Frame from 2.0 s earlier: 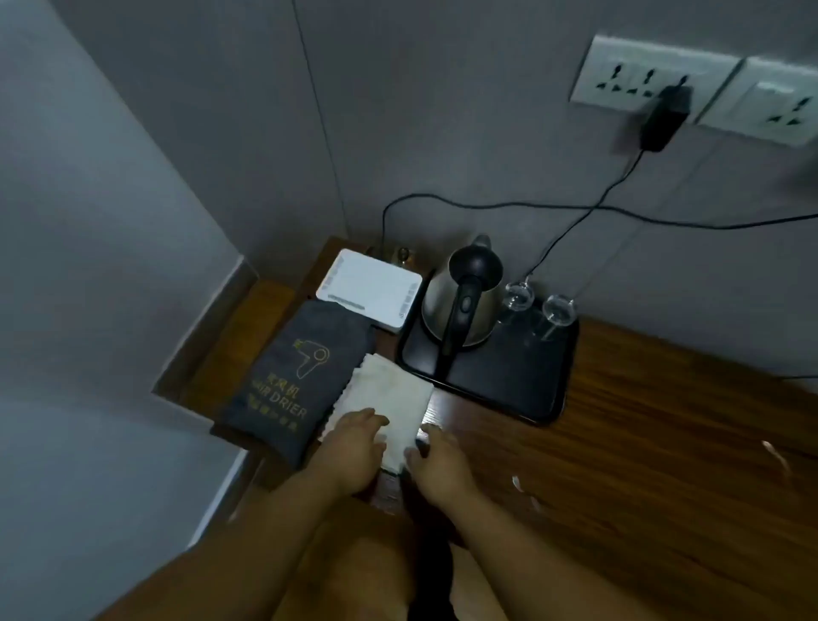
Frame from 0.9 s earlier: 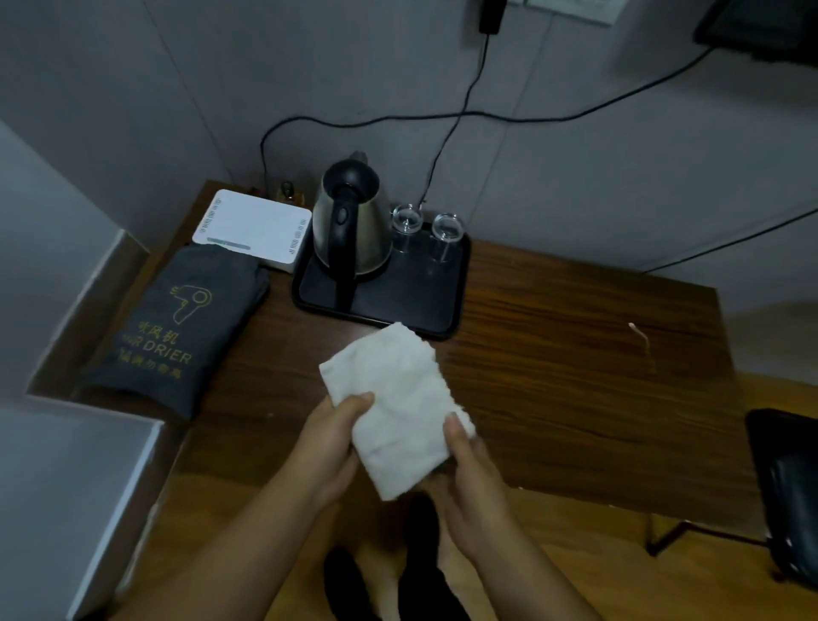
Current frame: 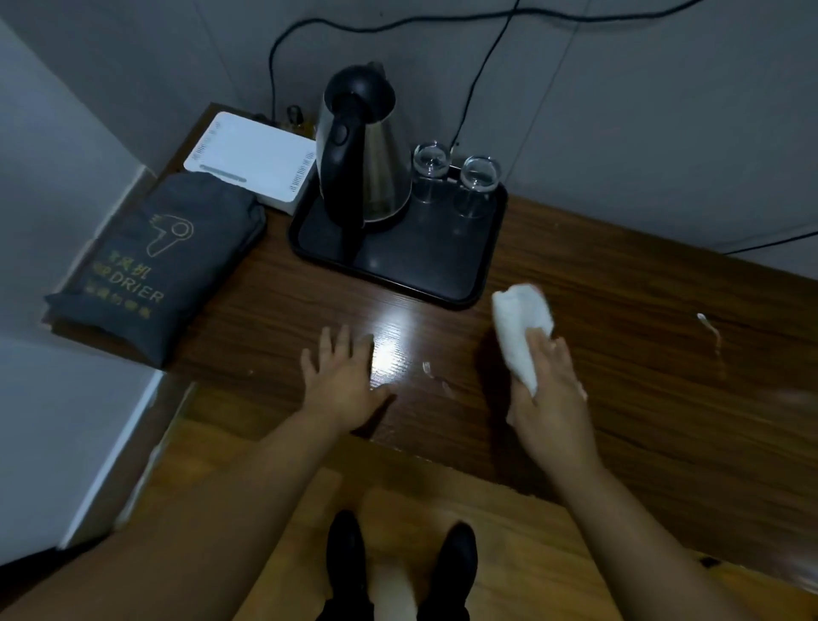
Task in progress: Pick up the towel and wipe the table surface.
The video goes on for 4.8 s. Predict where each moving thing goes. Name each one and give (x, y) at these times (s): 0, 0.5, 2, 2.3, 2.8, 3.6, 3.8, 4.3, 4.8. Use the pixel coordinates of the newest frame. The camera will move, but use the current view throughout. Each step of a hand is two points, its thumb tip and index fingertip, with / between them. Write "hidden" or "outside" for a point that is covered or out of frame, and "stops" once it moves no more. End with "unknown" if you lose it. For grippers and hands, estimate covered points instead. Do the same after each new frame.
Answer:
white folded towel: (528, 341) (462, 396) (471, 401) (422, 374) (618, 431) (778, 408) (778, 387) (766, 362) (750, 330)
left hand: (397, 382)/(368, 329) (380, 431)/(357, 327) (382, 435)/(361, 330) (384, 433)/(363, 329) (411, 401)/(373, 327) (670, 438)/(631, 336) (661, 439)/(628, 336) stops
right hand: (521, 377)/(535, 329) (450, 446)/(439, 385) (463, 449)/(450, 394) (410, 413)/(398, 375) (646, 434)/(617, 416) (742, 447)/(739, 395) (746, 420)/(729, 379) (750, 402)/(731, 361) (739, 363)/(728, 324)

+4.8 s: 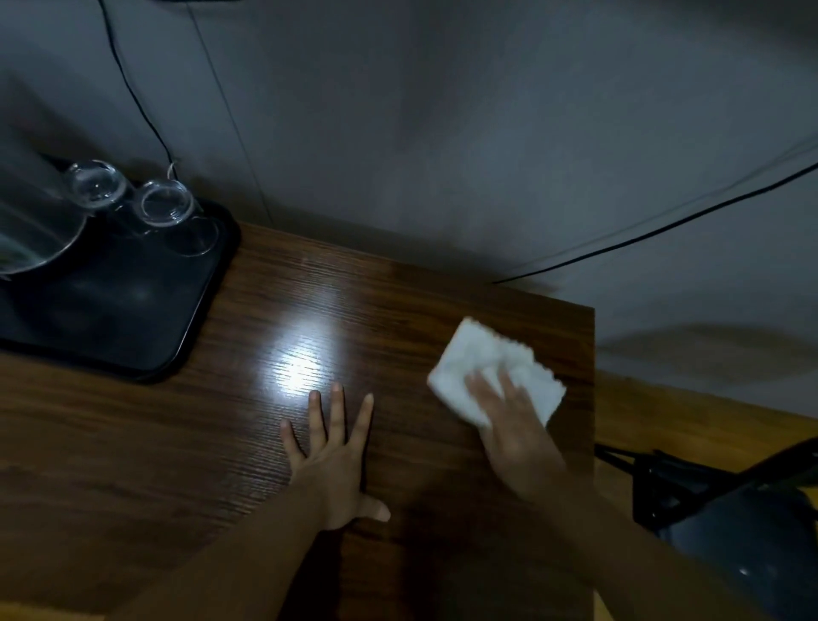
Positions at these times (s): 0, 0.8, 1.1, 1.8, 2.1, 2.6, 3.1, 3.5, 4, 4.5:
white folded towel: (495, 379) (465, 428) (527, 461) (568, 403) (478, 381) (554, 403) (532, 599) (467, 542) (503, 523) (409, 573)
left hand: (391, 527)/(364, 396) (395, 527)/(365, 398) (395, 527)/(366, 398) (393, 530)/(367, 399) (391, 530)/(368, 399) (395, 531)/(368, 399) (394, 528)/(368, 398) (382, 479)/(367, 397) (260, 479)/(261, 390) (223, 535)/(258, 394)
right hand: (490, 416)/(478, 371) (466, 431)/(464, 405) (564, 460)/(576, 425) (518, 384)/(536, 352) (426, 393)/(427, 349) (515, 397)/(523, 361) outside/(497, 547) (416, 518)/(460, 469) (461, 490)/(509, 461) (356, 611)/(382, 520)

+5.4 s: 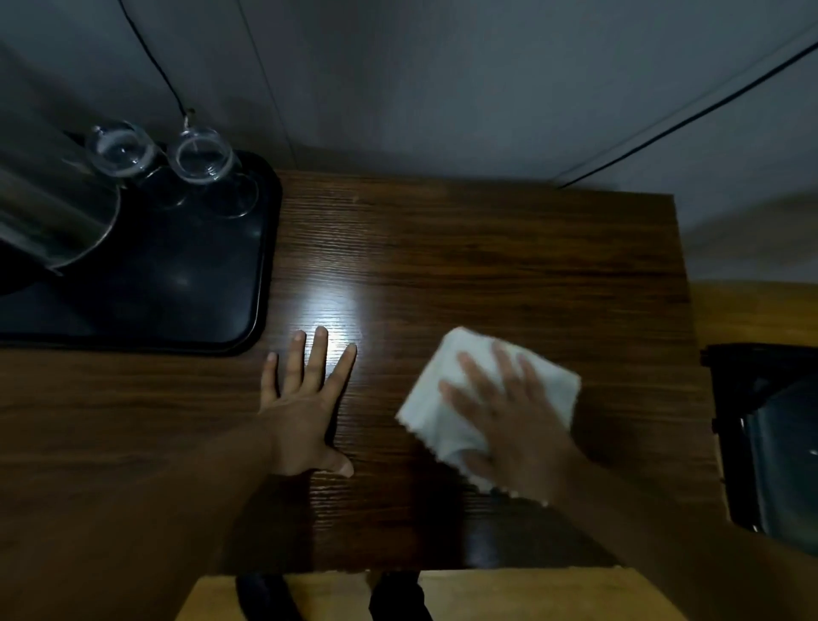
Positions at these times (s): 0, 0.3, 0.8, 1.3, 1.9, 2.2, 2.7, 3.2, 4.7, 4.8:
white folded towel: (489, 411) (541, 242) (460, 458) (414, 220) (350, 455) (358, 482) (294, 494) (228, 446) (251, 490) (283, 494)
left hand: (352, 481)/(345, 345) (353, 481)/(345, 344) (352, 481)/(346, 343) (288, 498)/(277, 373) (156, 554)/(158, 387) (151, 565)/(161, 388) (163, 549)/(150, 392) (58, 585)/(68, 434) (42, 476)/(75, 411) (105, 470)/(128, 406)
right hand: (455, 450)/(445, 382) (492, 229)/(522, 194) (421, 505)/(420, 426) (362, 221)/(387, 176) (296, 467)/(322, 399) (315, 514)/(329, 434) (252, 539)/(254, 459) (162, 431)/(225, 375) (203, 490)/(238, 422) (234, 490)/(271, 423)

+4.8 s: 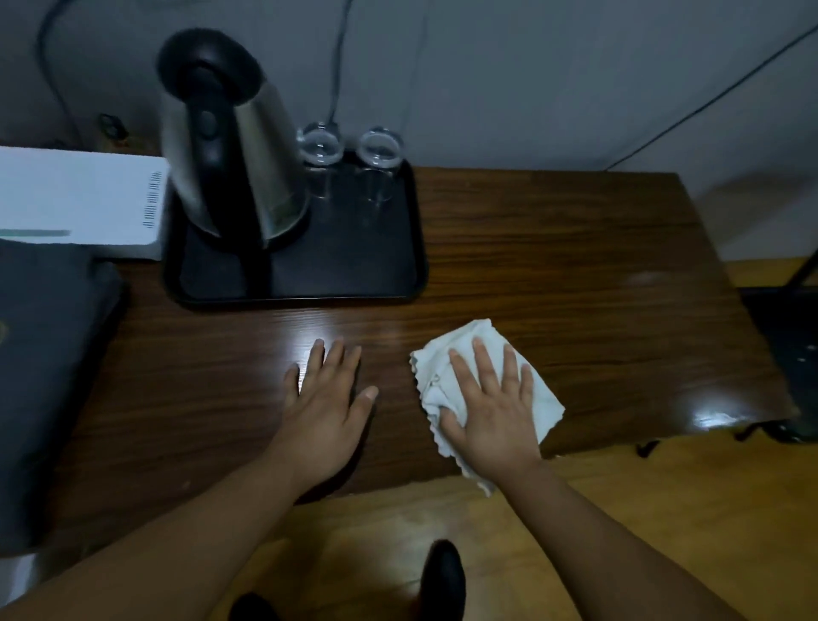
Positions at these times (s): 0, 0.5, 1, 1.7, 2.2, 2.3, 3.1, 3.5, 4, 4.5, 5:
white folded towel: (484, 402) (601, 393) (719, 386) (679, 357) (684, 359) (716, 335) (691, 346) (695, 227) (606, 245) (642, 206) (479, 200)
left hand: (368, 382)/(356, 341) (542, 361)/(519, 324) (556, 363)/(533, 329) (554, 365)/(534, 330) (553, 366)/(535, 330) (553, 365)/(537, 327) (592, 342)/(574, 312) (616, 346)/(605, 309) (614, 349)/(606, 309) (628, 341)/(617, 309) (519, 365)/(510, 337)
right hand: (441, 408)/(456, 351) (562, 395)/(576, 347) (680, 381)/(693, 344) (637, 344)/(655, 314) (644, 356)/(654, 325) (678, 325)/(690, 304) (651, 361)/(653, 313) (664, 217)/(675, 199) (580, 259)/(578, 221) (608, 199)/(622, 178) (444, 205)/(448, 172)

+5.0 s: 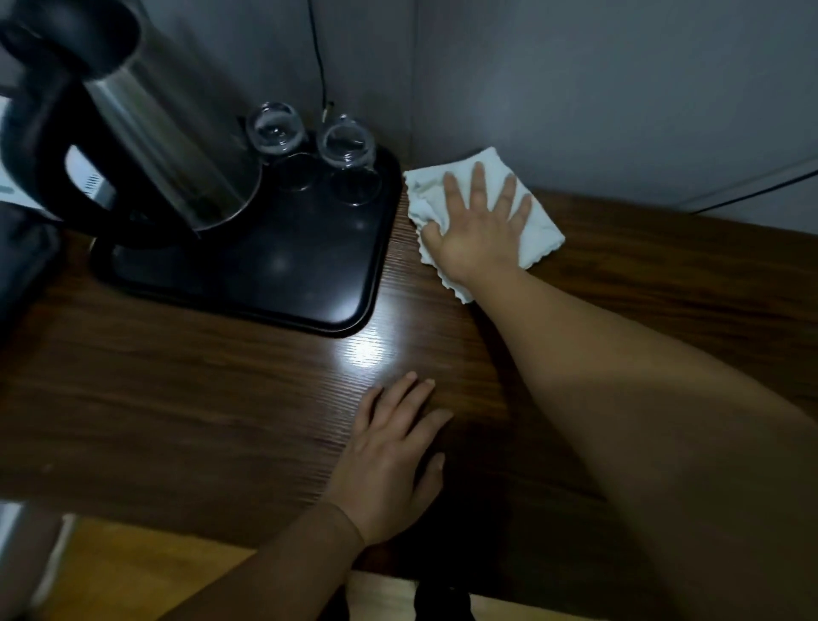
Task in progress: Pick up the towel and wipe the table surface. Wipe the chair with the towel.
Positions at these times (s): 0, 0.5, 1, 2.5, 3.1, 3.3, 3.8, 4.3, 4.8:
white folded towel: (481, 223) (440, 340) (564, 392) outside outside outside outside outside outside
left hand: (437, 456)/(446, 414) (351, 459)/(364, 425) (419, 474)/(428, 434) outside outside outside outside outside outside
right hand: (428, 223)/(452, 179) (378, 342)/(408, 285) (508, 394)/(537, 334) outside outside outside outside outside outside

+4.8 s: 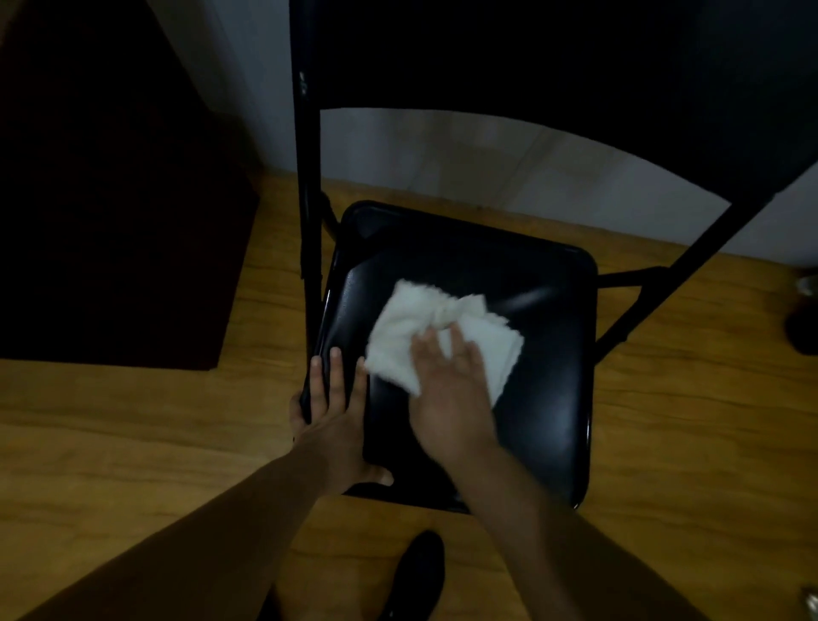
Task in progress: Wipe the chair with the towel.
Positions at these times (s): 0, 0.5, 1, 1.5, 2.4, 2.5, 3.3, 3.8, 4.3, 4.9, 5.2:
white folded towel: (442, 346) (420, 362) (478, 402) (525, 444) (344, 415) (353, 435) (550, 299) (445, 349) (464, 369) (531, 338) hidden
left hand: (394, 482)/(353, 359) (398, 478)/(356, 361) (395, 482)/(353, 356) (390, 472)/(355, 358) (273, 400)/(259, 345) (289, 401)/(277, 346) (418, 437)/(372, 349) unknown
right hand: (426, 381)/(423, 330) (406, 403)/(400, 348) (534, 406)/(577, 372) (477, 464)/(501, 409) (283, 453)/(301, 381) (300, 473)/(310, 399) (508, 307)/(535, 267) (400, 373)/(413, 318) (426, 372)/(443, 323) (542, 329)/(525, 339) unknown

